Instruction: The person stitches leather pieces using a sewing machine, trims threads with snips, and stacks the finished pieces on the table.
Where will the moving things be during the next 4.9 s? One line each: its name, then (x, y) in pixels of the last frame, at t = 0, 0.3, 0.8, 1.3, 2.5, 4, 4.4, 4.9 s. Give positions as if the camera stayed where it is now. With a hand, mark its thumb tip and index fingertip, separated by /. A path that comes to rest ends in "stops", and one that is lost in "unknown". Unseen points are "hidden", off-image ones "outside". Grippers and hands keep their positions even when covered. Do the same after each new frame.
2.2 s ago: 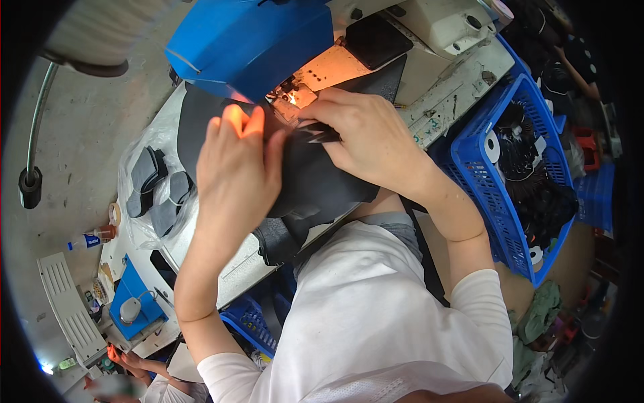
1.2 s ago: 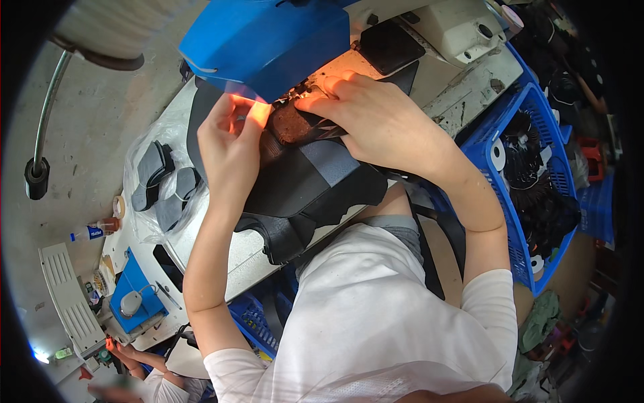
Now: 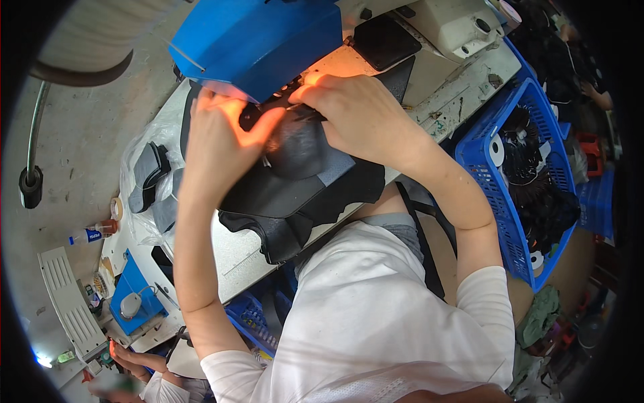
black thread snips: (310, 114) (306, 125) (277, 129) hidden (306, 121) (330, 128) (331, 129) (324, 133)
dark leather piece: (292, 146) (230, 129) (266, 185) (283, 232) (281, 238) stops
dark leather piece: hidden hidden hidden hidden (291, 140) (218, 115) (207, 165) (291, 189)
left hand: (271, 109)/(257, 93) (224, 100)/(218, 78) (261, 178)/(223, 154) (268, 228)/(251, 210) (275, 135)/(271, 109) (267, 130)/(267, 112) (278, 133)/(268, 110) (269, 127)/(260, 112)
right hand: (325, 114)/(301, 97) (332, 143)/(308, 116) (301, 141)/(295, 120) (328, 188)/(328, 181) (317, 119)/(313, 104) (334, 128)/(319, 109) (335, 132)/(318, 112) (329, 134)/(311, 112)

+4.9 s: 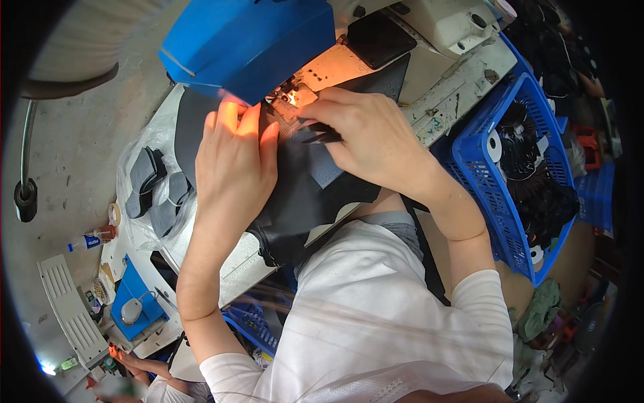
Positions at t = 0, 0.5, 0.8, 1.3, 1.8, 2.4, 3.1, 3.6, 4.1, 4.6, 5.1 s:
black thread snips: (322, 134) (319, 145) (315, 141) (313, 121) (309, 112) (299, 128) (347, 149) (382, 167) (305, 119) (325, 112) (319, 122)
dark leather piece: (290, 191) (333, 159) (327, 150) (334, 142) (314, 150) (248, 160) (290, 236) (288, 237) stops
dark leather piece: hidden hidden hidden hidden hidden hidden hidden (314, 184) (296, 147) (279, 119) (261, 114)
left hand: (266, 129)/(257, 113) (257, 102)/(250, 104) (242, 116)/(245, 113) (286, 138)/(275, 118) (278, 121)/(259, 106) (230, 150)/(197, 132) (269, 229)/(253, 214) (281, 227)/(283, 209) (280, 138)/(269, 109) (263, 123)/(263, 105) (260, 125)/(262, 108)
right hand: (327, 134)/(309, 112) (317, 144)/(300, 115) (322, 135)/(296, 109) (325, 114)/(305, 103) (322, 112)/(303, 98) (327, 139)/(310, 116) (325, 188)/(321, 182) (364, 171)/(347, 159) (312, 117)/(301, 101) (334, 111)/(319, 95) (329, 121)/(311, 99)

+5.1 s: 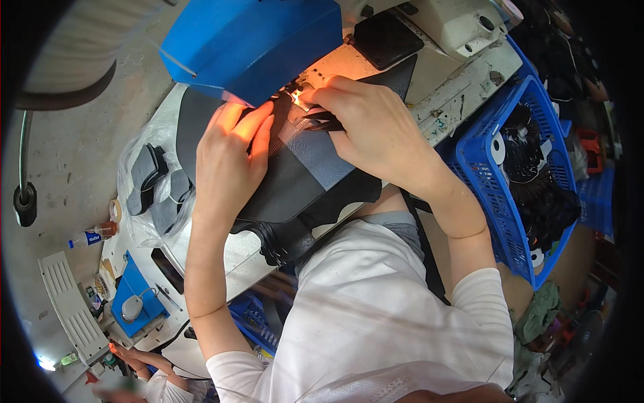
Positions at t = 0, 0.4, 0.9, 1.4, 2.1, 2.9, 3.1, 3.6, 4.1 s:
black thread snips: (323, 122) (331, 127) (334, 127) (325, 138) (315, 142) (308, 115) (307, 133) (282, 134) (290, 141)
dark leather piece: (264, 113) (215, 117) (206, 178) (312, 193) (342, 163) (305, 155) (249, 138) (264, 175) (273, 183)
left hand: (262, 124)/(265, 107) (270, 130)/(267, 110) (281, 134)/(271, 110) (276, 141)/(266, 128) (266, 132)/(260, 125) (277, 113)/(262, 98) (249, 104)/(243, 95) (246, 165)/(211, 146) (264, 188)/(223, 158)
right hand: (333, 121)/(315, 99) (339, 128)/(328, 111) (339, 126)/(324, 106) (329, 138)/(314, 116) (314, 137)/(297, 106) (324, 110)/(309, 100) (324, 133)/(298, 111) (300, 140)/(281, 115) (320, 145)/(292, 120)

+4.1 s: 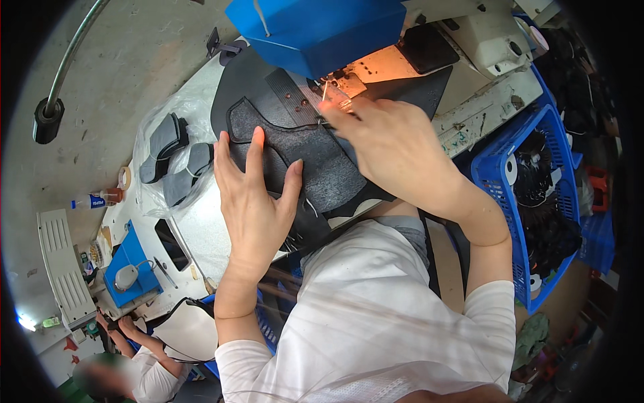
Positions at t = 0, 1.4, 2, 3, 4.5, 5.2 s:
black thread snips: (327, 124) hidden (392, 139) (377, 112) (370, 117) (353, 128)
dark leather piece: hidden hidden (364, 157) (342, 132) (240, 142) (367, 158)
left hand: (292, 167)/(257, 132) (326, 194)/(319, 179) (356, 167)/(346, 130) (306, 106)/(308, 88) (319, 120)/(310, 93) (316, 111)/(306, 96)
right hand: (354, 132)/(332, 104) (358, 173)/(354, 168) (393, 135)/(367, 105) (378, 117)/(371, 107) (371, 120)/(363, 100) (349, 130)/(345, 106)

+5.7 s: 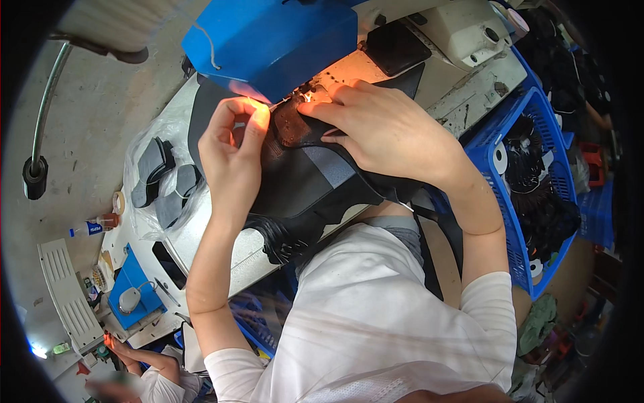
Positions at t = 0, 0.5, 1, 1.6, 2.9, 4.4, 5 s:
black thread snips: (335, 134) (336, 119) (327, 111) (314, 125) (381, 189) (338, 103) (339, 122)
dark leather piece: (337, 151) (343, 148) (331, 154) (248, 152) hidden hidden hidden
dark leather piece: hidden hidden hidden hidden (335, 214) (297, 113) (239, 112)
left hand: (266, 113)/(263, 108) (301, 137)/(293, 118) (291, 117)/(275, 107) (228, 137)/(204, 117) (296, 229)/(291, 219) (281, 123)/(280, 105) (283, 128)/(281, 110)
right hand: (332, 136)/(322, 114) (328, 123)/(330, 102) (334, 108)/(323, 95) (344, 140)/(328, 112) (366, 199)/(364, 188) (344, 105)/(332, 91) (347, 125)/(335, 108)

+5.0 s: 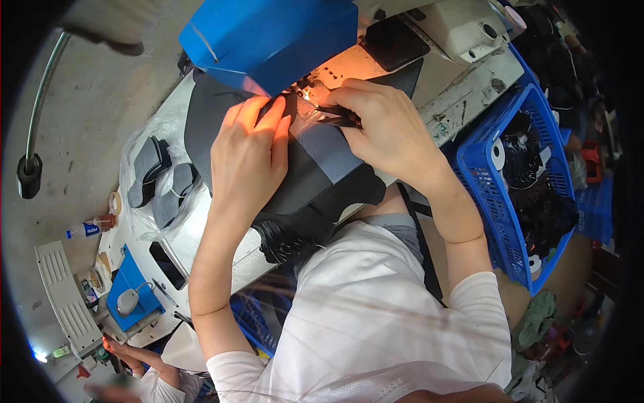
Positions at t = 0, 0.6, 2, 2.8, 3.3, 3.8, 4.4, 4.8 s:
black thread snips: (338, 118) (340, 121) (317, 132) (322, 109) (318, 118) (306, 143) (348, 193) (368, 218)
dark leather piece: (236, 109) (206, 156) (342, 160) (327, 150) (238, 127) (269, 187) (311, 232) (303, 230)
left hand: (281, 124)/(280, 106) (289, 131)/(279, 106) (281, 132)/(273, 119) (295, 116)/(272, 100) (232, 101)/(214, 82) (257, 178)/(223, 147) (294, 224)/(282, 213) (294, 233)/(287, 219)
right hand: (346, 120)/(334, 104) (346, 123)/(332, 106) (333, 122)/(303, 105) (334, 106)/(320, 95) (343, 137)/(321, 108) (320, 152)/(307, 131) (333, 192)/(330, 183) (367, 207)/(348, 204)

